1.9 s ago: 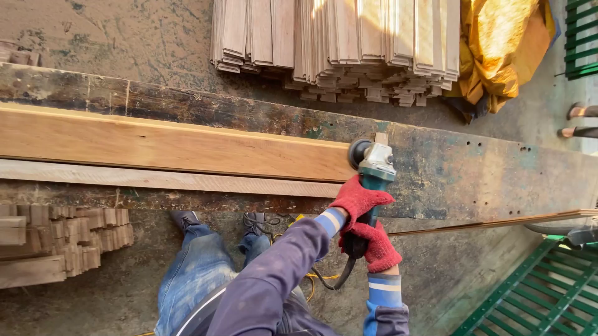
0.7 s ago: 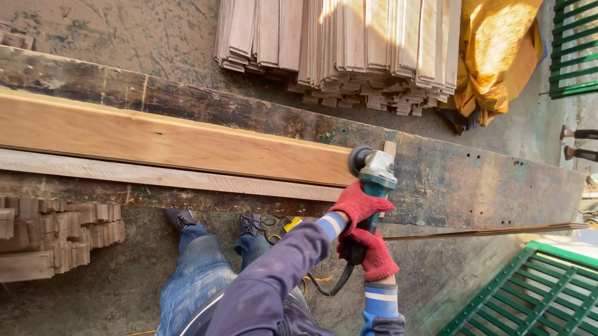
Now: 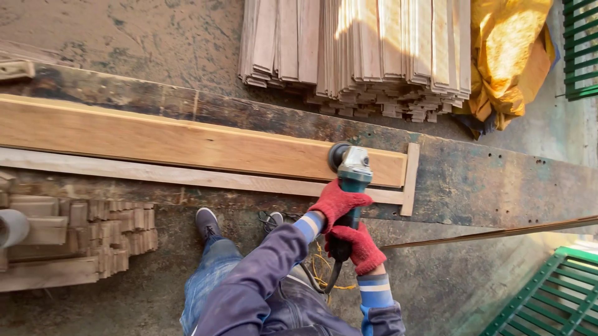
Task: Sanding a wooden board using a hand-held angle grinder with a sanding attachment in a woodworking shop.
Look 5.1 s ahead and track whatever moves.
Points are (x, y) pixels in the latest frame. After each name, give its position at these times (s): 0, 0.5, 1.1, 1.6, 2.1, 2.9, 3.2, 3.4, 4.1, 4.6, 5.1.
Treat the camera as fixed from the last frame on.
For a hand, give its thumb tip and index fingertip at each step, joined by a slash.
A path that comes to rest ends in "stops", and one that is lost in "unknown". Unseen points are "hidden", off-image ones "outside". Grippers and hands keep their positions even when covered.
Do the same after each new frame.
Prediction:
teal and silver angle grinder: (351, 189) (278, 183) (403, 203) (403, 209) (352, 195) (388, 190) (407, 191) (396, 190) (272, 174) (266, 175) (380, 192)
left hand: (373, 202)/(356, 187) (304, 188)/(289, 181) (425, 218)/(405, 203) (422, 224)/(403, 208) (377, 203)/(357, 192) (411, 201)/(391, 190) (428, 206)/(407, 192) (418, 205)/(398, 192) (294, 176)/(280, 167) (288, 176)/(275, 168) (396, 207)/(383, 198)
right hand: (326, 232)/(332, 225) (270, 230)/(281, 220) (378, 237)/(387, 234) (378, 244)/(384, 240) (336, 243)/(341, 233) (372, 234)/(375, 229) (385, 228)/(387, 225) (372, 228)/(377, 224) (263, 228)/(272, 216) (264, 226)/(271, 212) (374, 227)/(361, 230)

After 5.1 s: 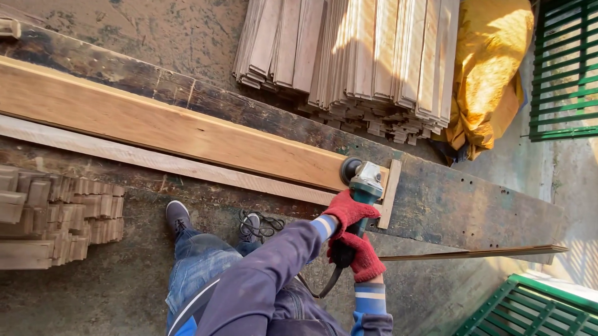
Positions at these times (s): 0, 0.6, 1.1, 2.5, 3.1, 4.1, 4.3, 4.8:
teal and silver angle grinder: (362, 200) (267, 184) (350, 205) (380, 215) (377, 200) (239, 170) (189, 159) (219, 167)
left hand: (376, 215)/(364, 205) (293, 190)/(277, 182) (370, 222)/(352, 205) (396, 231)/(379, 215) (397, 215)/(381, 200) (260, 180)/(253, 166) (210, 163)/(204, 154) (245, 185)/(238, 170)
right hand: (352, 233)/(340, 235) (260, 234)/(269, 219) (324, 243)/(330, 241) (351, 246)/(355, 244) (351, 234)/(354, 232) (213, 221)/(225, 212) (164, 212)/(182, 203) (187, 216)/(205, 208)

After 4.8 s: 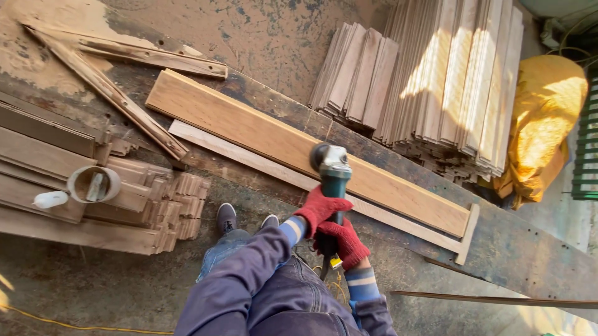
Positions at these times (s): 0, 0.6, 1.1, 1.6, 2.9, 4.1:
teal and silver angle grinder: (333, 189) (311, 171) (332, 180) (282, 172) (381, 204) (212, 125)
left hand: (352, 207)/(337, 192) (330, 182)/(317, 173) (350, 195)/(338, 183) (306, 181)/(292, 173) (390, 223)/(376, 205) (234, 127)/(228, 123)
right hand: (314, 228)/(320, 223) (298, 212)/(304, 207) (315, 220)/(320, 217) (274, 214)/(281, 207) (360, 238)/(364, 236) (199, 164)/(214, 163)

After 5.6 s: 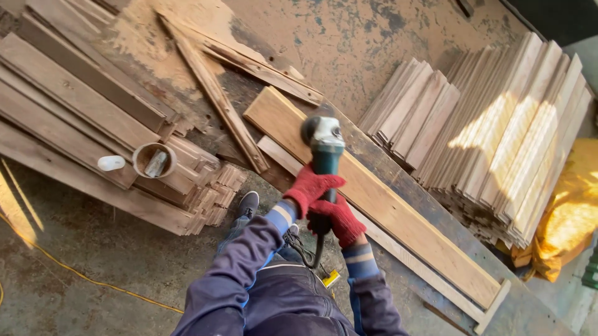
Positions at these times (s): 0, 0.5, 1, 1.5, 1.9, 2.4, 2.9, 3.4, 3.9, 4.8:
teal and silver angle grinder: (324, 165) (433, 259) (405, 231) (295, 157) (300, 168) (389, 249) (319, 173) (296, 143) (415, 250) (339, 177)
left hand: (339, 176)/(327, 165) (440, 285)/(427, 265) (410, 250)/(397, 227) (311, 173)/(302, 160) (314, 185)/(307, 172) (389, 274)/(379, 249) (336, 193)/(325, 177) (311, 155)/(301, 146) (425, 277)/(409, 251) (352, 196)/(341, 180)
right hand: (309, 206)/(313, 202) (403, 281)/(390, 278) (376, 258)/(380, 257) (271, 194)/(279, 193) (275, 208)/(284, 204) (356, 272)/(359, 269) (289, 212)/(297, 209) (280, 181)/(285, 182) (385, 274)/(387, 272) (312, 213)/(317, 211)

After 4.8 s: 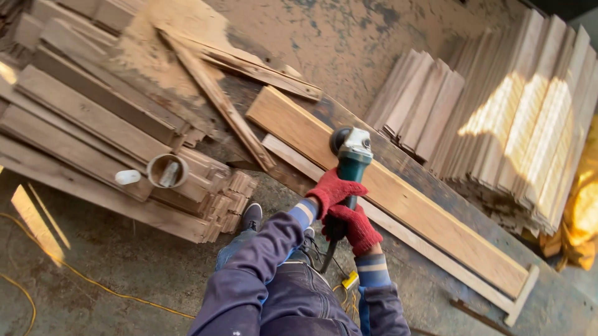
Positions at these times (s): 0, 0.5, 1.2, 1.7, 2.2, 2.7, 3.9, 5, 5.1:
teal and silver angle grinder: (349, 173) (277, 128) (448, 257) (421, 239) (305, 169) (277, 158) (397, 232) (340, 195) (335, 191)
left hand: (364, 190)/(352, 176) (295, 140)/(285, 133) (458, 285)/(437, 260) (427, 262)/(412, 240) (323, 184)/(314, 170) (296, 171)/(286, 160) (408, 251)/(397, 238) (358, 205)/(344, 194) (358, 203)/(342, 193)
right hand: (326, 210)/(330, 208) (264, 169)/(272, 169) (415, 280)/(416, 279) (393, 271)/(396, 267) (280, 208)/(289, 207) (260, 200)/(270, 198) (375, 269)/(376, 265) (327, 240)/(332, 230) (325, 239)/(331, 231)

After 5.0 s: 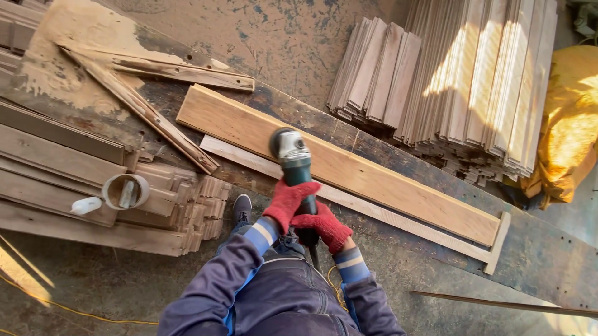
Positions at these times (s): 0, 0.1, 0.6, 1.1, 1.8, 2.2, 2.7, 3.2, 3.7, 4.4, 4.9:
teal and silver angle grinder: (298, 177) (292, 175) (378, 211) (307, 167) (227, 140) (226, 140) (255, 148) (241, 140) (338, 186) (207, 130) (266, 168)
left hand: (318, 184)/(305, 176) (317, 182)/(303, 175) (390, 229)/(375, 212) (330, 174)/(316, 164) (250, 135)/(242, 133) (248, 136)/(240, 134) (278, 150)/(269, 144) (265, 139)/(254, 134) (345, 199)/(338, 190) (232, 128)/(222, 126) (287, 171)/(277, 163)
right hand: (290, 224)/(297, 214) (288, 224)/(296, 215) (354, 245)/(342, 249) (290, 208)/(299, 208) (219, 183)/(231, 183) (215, 183)/(227, 184) (239, 191)/(250, 191) (231, 184)/(240, 180) (327, 227)/(323, 228) (202, 171)/(212, 173) (253, 214)/(261, 210)

